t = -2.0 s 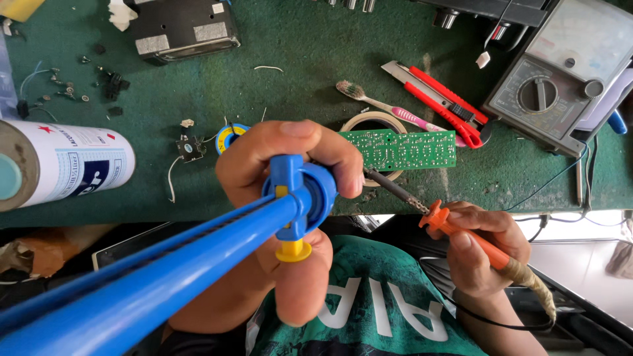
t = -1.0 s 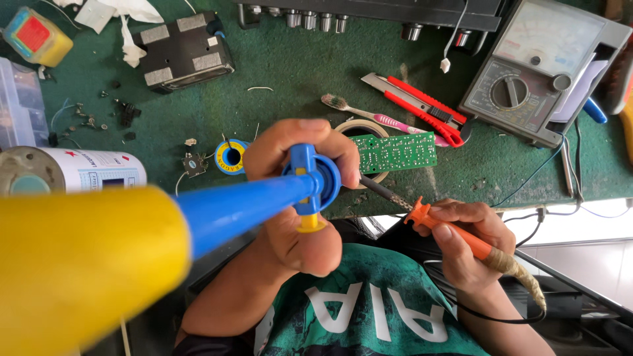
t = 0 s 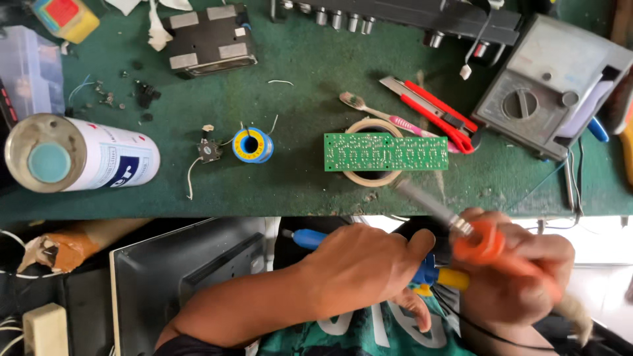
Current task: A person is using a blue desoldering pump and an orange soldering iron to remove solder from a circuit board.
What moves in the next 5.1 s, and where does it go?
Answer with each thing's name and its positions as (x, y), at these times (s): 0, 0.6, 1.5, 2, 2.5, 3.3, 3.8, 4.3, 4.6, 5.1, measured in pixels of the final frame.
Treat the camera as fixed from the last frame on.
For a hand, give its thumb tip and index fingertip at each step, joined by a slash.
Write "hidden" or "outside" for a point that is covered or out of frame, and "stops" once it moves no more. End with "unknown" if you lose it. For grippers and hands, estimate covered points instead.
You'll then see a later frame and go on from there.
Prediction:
blue desoldering pump: (405, 265) (269, 167) (330, 160) (347, 174) (370, 230) (225, 85) (292, 80) (311, 83) (319, 84) (344, 86)
orange soldering iron: (490, 247) (445, 220) (443, 219) (444, 219) (580, 206) (480, 199) (446, 189) stops
left hand: (427, 326)/(403, 248) (243, 248)/(278, 118) (338, 230)/(340, 112) (363, 226)/(352, 123) (375, 270)/(359, 213) (212, 131)/(264, 57) (296, 129)/(304, 30) (322, 134)/(324, 35) (331, 136)/(333, 38) (360, 127)/(358, 44)
right hand: (542, 282)/(516, 250) (452, 223)/(451, 215) (450, 220)/(449, 212) (456, 220)/(452, 212) (619, 241)/(595, 214) (494, 202)/(495, 194) (455, 189)/(453, 183) (455, 189)/(453, 182) (454, 185)/(451, 181) (451, 181)/(447, 179)

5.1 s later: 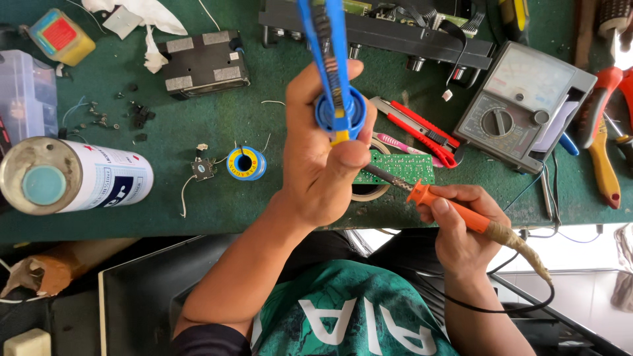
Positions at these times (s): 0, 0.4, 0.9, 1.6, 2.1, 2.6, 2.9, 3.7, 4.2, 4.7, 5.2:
blue desoldering pump: (339, 109) (290, 94) (292, 121) (392, 261) (231, 126) (294, 127) (307, 126) (327, 128) (352, 235) (374, 238) (244, 139)
orange soldering iron: (435, 201) (461, 200) (433, 199) (448, 238) (452, 204) (435, 201) (435, 202) (434, 199) (584, 210) (518, 198) (438, 205)
left hand: (356, 148)/(352, 71) (307, 136)/(303, 53) (299, 158)/(311, 86) (416, 323)/(394, 242) (235, 175)/(255, 96) (302, 185)/(306, 82) (317, 183)/(318, 81) (341, 167)/(337, 91) (371, 281)/(345, 223) (391, 305)/(371, 224) (253, 186)/(254, 94)
right hand: (440, 194)/(436, 192) (470, 198)/(466, 193) (441, 196)/(435, 192) (479, 262)/(466, 236) (458, 203)/(461, 199) (439, 199)/(441, 194) (438, 199)/(441, 193) (435, 193)/(436, 192) (624, 250)/(592, 225) (533, 222)/(528, 210) (444, 203)/(445, 199)

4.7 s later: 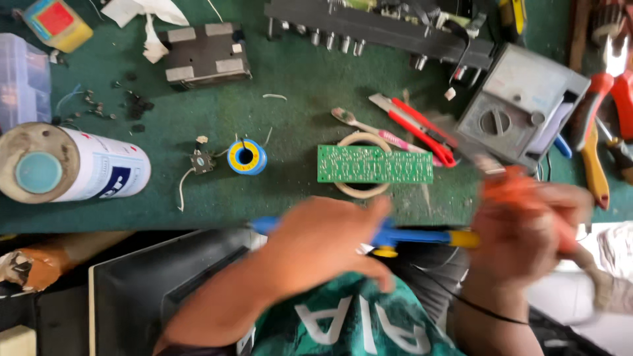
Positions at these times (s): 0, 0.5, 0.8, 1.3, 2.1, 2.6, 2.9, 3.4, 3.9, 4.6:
blue desoldering pump: (376, 234) (260, 126) (299, 125) (313, 116) (321, 110) (324, 109) (329, 106) (340, 103) (349, 178) (352, 195)
orange soldering iron: (519, 196) (440, 202) (432, 204) (428, 205) (428, 206) (428, 206) (429, 206) (428, 205) (580, 206) (536, 183)
left hand: (392, 300)/(373, 221) (269, 173)/(270, 82) (301, 182)/(311, 87) (317, 170)/(324, 76) (330, 157)/(330, 66) (334, 155)/(332, 65) (337, 155)/(337, 61) (348, 141)/(352, 63) (375, 227)/(360, 158) (362, 266)/(359, 180)
right hand: (535, 220)/(529, 208) (446, 200)/(446, 197) (439, 206)/(439, 195) (432, 209)/(435, 199) (429, 211)/(433, 201) (428, 211)/(433, 201) (429, 210)/(433, 201) (429, 210)/(433, 201) (600, 237)/(584, 223) (537, 197)/(548, 195)

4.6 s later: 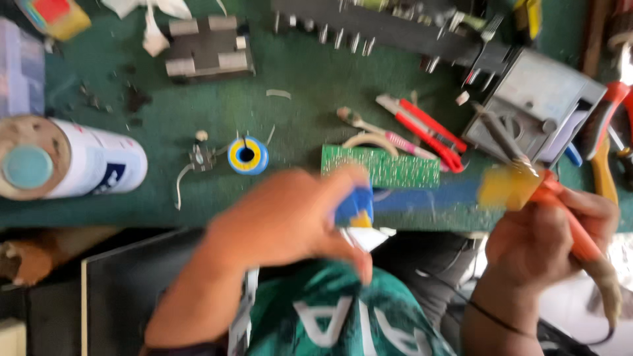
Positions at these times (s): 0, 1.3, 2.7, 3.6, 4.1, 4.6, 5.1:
blue desoldering pump: (356, 201) (339, 126) (382, 271) (271, 125) (231, 119) (252, 99) (252, 99)
orange soldering iron: (544, 193) (438, 212) (522, 254) outside outside outside outside
green circuit board: (381, 168) (381, 168) (381, 168) (381, 168) (381, 168) (394, 170) (400, 142)
left hand: (366, 276)/(363, 186) (355, 183)/(349, 82) (398, 341)/(385, 247) (287, 170)/(254, 117) (257, 160)/(238, 129) (364, 184)/(374, 136) (369, 182)/(385, 116)
right hand: (546, 208)/(556, 205) (442, 212)/(445, 205) (566, 306)/(549, 264) outside outside unknown

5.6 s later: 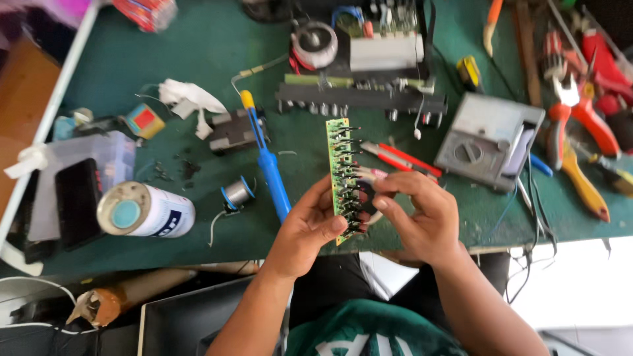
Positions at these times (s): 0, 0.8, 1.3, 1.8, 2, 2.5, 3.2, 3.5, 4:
green circuit board: (342, 180) (371, 197) (380, 202) (398, 216) (407, 220) (407, 222) (421, 231) (423, 230) (427, 233)
left hand: (351, 226)/(345, 174) (382, 245)/(360, 191) (383, 245)/(361, 190) (382, 249)/(365, 199) (384, 253)/(369, 204) (380, 252)/(368, 205) (390, 260)/(370, 212) stops
right hand: (374, 201)/(378, 188) (381, 211)/(385, 211) (379, 228)/(383, 204) (388, 245)/(387, 213) (397, 246)/(392, 217) (399, 247)/(391, 214) (411, 262)/(401, 223) stops

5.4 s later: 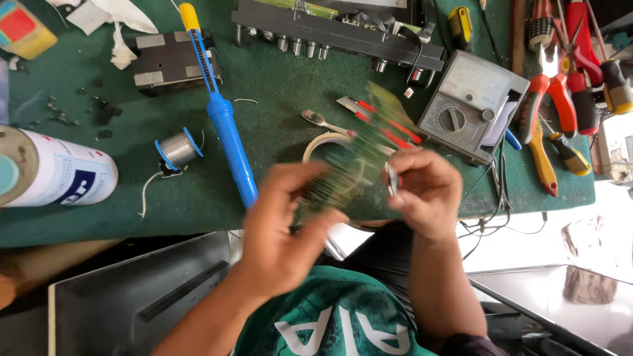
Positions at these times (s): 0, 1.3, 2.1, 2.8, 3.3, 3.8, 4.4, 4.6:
green circuit board: (356, 153) (373, 173) (411, 202) (396, 204) (402, 200) (403, 202) stops
small metal potentiometer: (392, 178) (289, 122) stops
left hand: (332, 214)/(321, 169) (346, 221)/(331, 177) (374, 245)/(358, 208) (361, 244)/(349, 194) (366, 242)/(350, 193) (366, 248)/(353, 197) (363, 244)/(347, 200) (369, 245)/(348, 200)
right hand: (391, 199)/(398, 167) (357, 211)/(355, 187) (382, 237)/(374, 203) (368, 237)/(364, 202) (373, 239)/(364, 202) (375, 241)/(369, 202) (376, 247)/(360, 194) (376, 245)/(366, 201)

